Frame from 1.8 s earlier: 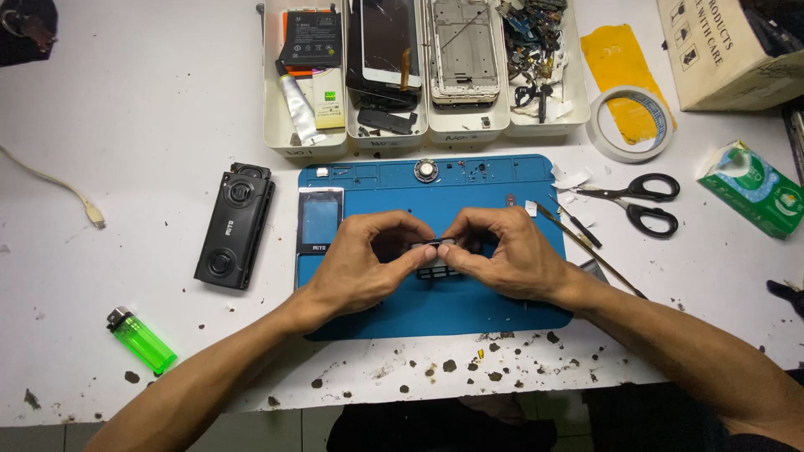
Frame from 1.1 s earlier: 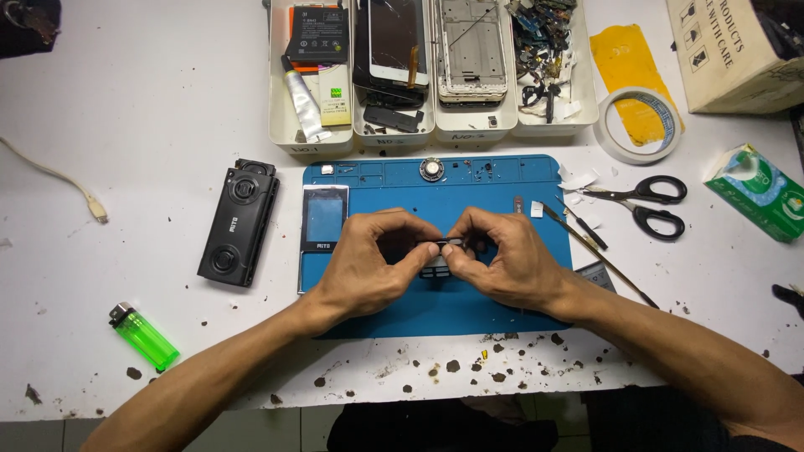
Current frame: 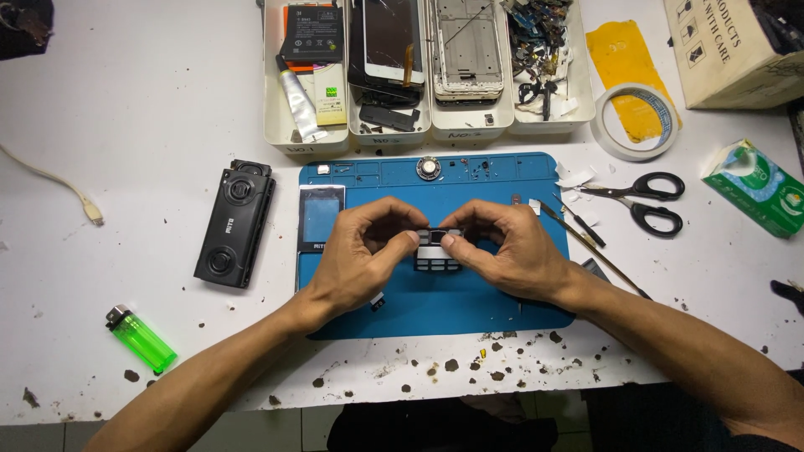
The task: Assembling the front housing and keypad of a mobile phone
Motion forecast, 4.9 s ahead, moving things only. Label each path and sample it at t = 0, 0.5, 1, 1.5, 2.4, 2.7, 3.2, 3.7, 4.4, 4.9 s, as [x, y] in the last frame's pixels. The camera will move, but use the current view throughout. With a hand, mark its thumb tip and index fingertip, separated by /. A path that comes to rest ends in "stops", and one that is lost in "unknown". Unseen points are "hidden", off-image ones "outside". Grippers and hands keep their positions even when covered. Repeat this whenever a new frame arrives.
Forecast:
left hand: [415, 234]/[430, 223] [423, 239]/[418, 218] [426, 244]/[417, 231] [412, 236]/[418, 232] [429, 231]/[427, 219] [431, 235]/[427, 220] [425, 234]/[430, 209] [378, 193]/[416, 175] [418, 228]/[430, 214] [425, 239]/[440, 226]
right hand: [448, 240]/[439, 232] [441, 237]/[432, 234] [443, 239]/[434, 239] [451, 228]/[431, 223] [437, 266]/[433, 217] [436, 269]/[428, 219] [433, 270]/[425, 224] [444, 260]/[437, 206] [443, 259]/[434, 208] [447, 244]/[437, 229]

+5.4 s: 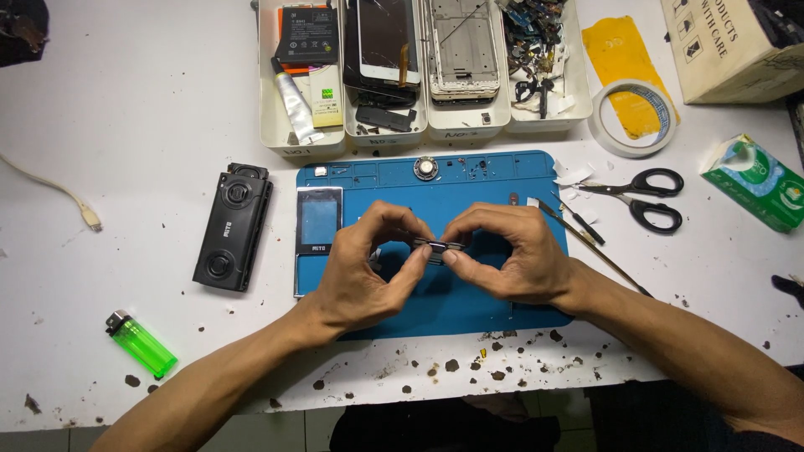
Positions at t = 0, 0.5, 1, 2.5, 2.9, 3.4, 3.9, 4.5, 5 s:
black keypad base with white tape strip: [437, 251] [443, 266] [449, 254] [442, 263] [440, 259] [425, 244] [421, 254] [424, 248] [432, 239]
left hand: [427, 246]/[427, 230] [435, 265]/[422, 253] [429, 259]/[430, 249] [432, 254]/[442, 254] [429, 249]/[435, 243] [410, 225]/[419, 219] [426, 237]/[429, 215] [410, 222]/[431, 213] [392, 195]/[397, 193]
right hand: [445, 251]/[441, 242] [444, 268]/[440, 262] [456, 259]/[453, 256] [449, 245]/[448, 252] [445, 243]/[445, 245] [446, 265]/[438, 216] [437, 273]/[425, 231] [444, 264]/[435, 223] [449, 260]/[443, 213]

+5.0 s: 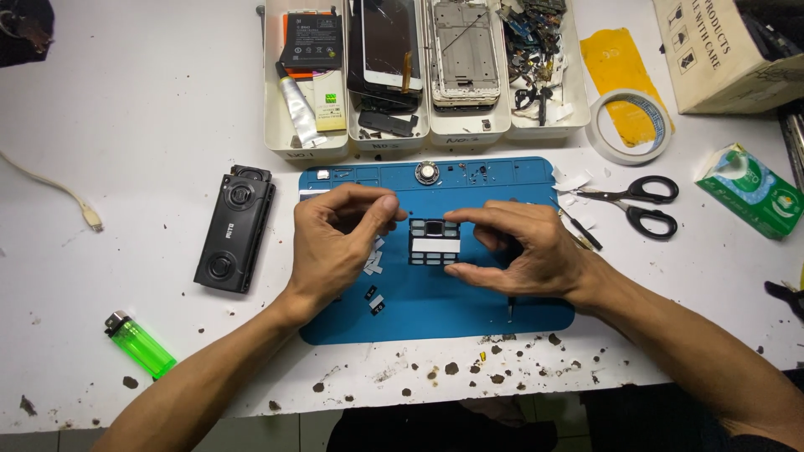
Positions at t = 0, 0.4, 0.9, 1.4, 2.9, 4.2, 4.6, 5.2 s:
left hand: [396, 198]/[400, 197] [409, 230]/[404, 200] [388, 205]/[402, 194] [434, 248]/[425, 211] [359, 171]/[380, 211] [433, 255]/[436, 235] [417, 244]/[415, 222] [386, 195]/[402, 193]
right hand: [451, 263]/[446, 216] [452, 263]/[447, 216] [455, 261]/[450, 217] [446, 273]/[436, 237] [454, 266]/[448, 222] [451, 252]/[444, 251] [446, 266]/[436, 233] [450, 270]/[437, 221]

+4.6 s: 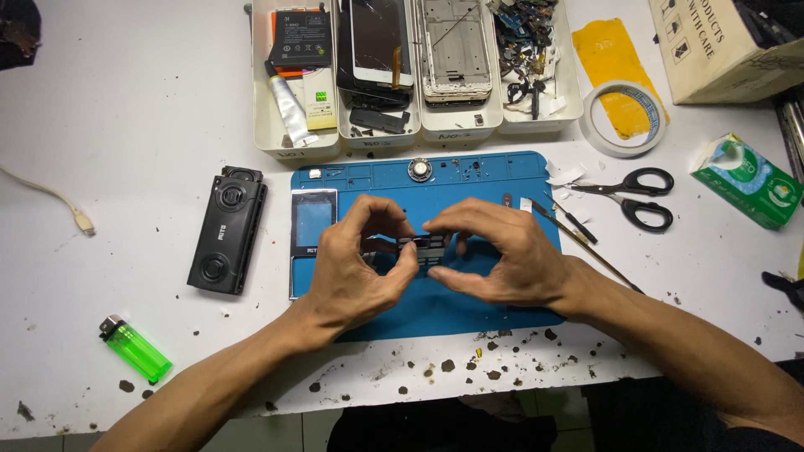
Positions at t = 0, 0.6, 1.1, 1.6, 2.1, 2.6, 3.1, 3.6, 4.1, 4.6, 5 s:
black navigation key panel with white back: [358, 234] [358, 234] [358, 234] [358, 234] [363, 238] [366, 253] [466, 266] [453, 249] [439, 240] stops
left hand: [409, 242]/[406, 220] [376, 194]/[392, 191] [336, 180]/[351, 173] [354, 258]/[348, 220] [352, 263]/[361, 216] [354, 248]/[369, 241] [413, 264]/[449, 224] [407, 231]/[433, 208] [407, 246]/[420, 227] [410, 248]/[422, 242] [411, 250]/[419, 247]
right hand: [438, 264]/[427, 231] [443, 267]/[429, 219] [445, 266]/[433, 221] [444, 270]/[438, 219] [447, 262]/[436, 213] [453, 249]/[443, 208] [457, 255]/[436, 228] [454, 243]/[446, 230] stops

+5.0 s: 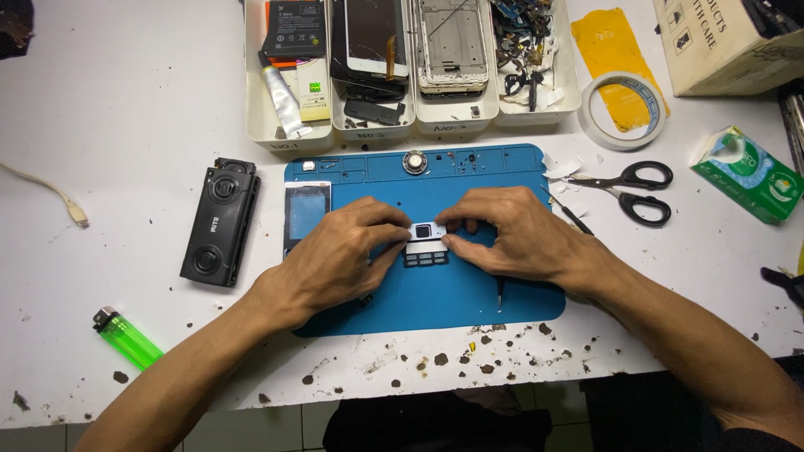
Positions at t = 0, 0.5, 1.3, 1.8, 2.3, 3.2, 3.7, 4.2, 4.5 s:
left hand: [404, 242]/[411, 239] [402, 243]/[409, 238] [394, 245]/[405, 244] [390, 238]/[402, 225] [396, 241]/[404, 225] [402, 257]/[413, 257] [427, 268]/[423, 228] [417, 251]/[424, 200] [417, 238]/[418, 219]
right hand: [448, 234]/[435, 220] [446, 233]/[434, 221] [446, 234]/[436, 226] [447, 232]/[437, 221] [444, 235]/[435, 220] [450, 234]/[439, 232] [440, 253]/[424, 230] [440, 249]/[431, 216] [429, 259]/[433, 231]

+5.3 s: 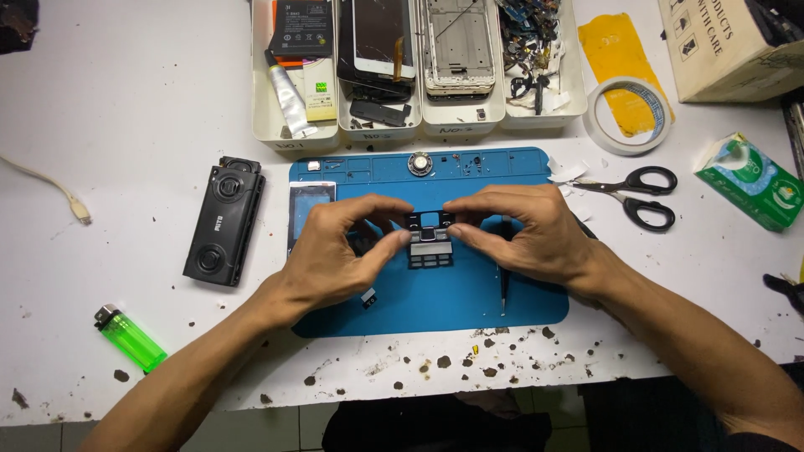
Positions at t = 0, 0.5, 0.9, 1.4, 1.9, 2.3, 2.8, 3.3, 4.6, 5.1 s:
left hand: [403, 233]/[415, 211] [402, 235]/[413, 220] [402, 242]/[411, 228] [400, 245]/[410, 229] [405, 240]/[413, 230] [388, 242]/[413, 240] [383, 246]/[411, 250] [373, 248]/[411, 252] [376, 248]/[409, 249] [383, 207]/[384, 199]
right hand: [454, 223]/[443, 210] [453, 230]/[441, 215] [448, 236]/[438, 221] [449, 237]/[439, 224] [447, 239]/[437, 223] [459, 231]/[446, 223] [448, 250]/[443, 243] [448, 262]/[447, 247] [450, 275]/[442, 245] [444, 270]/[442, 222]

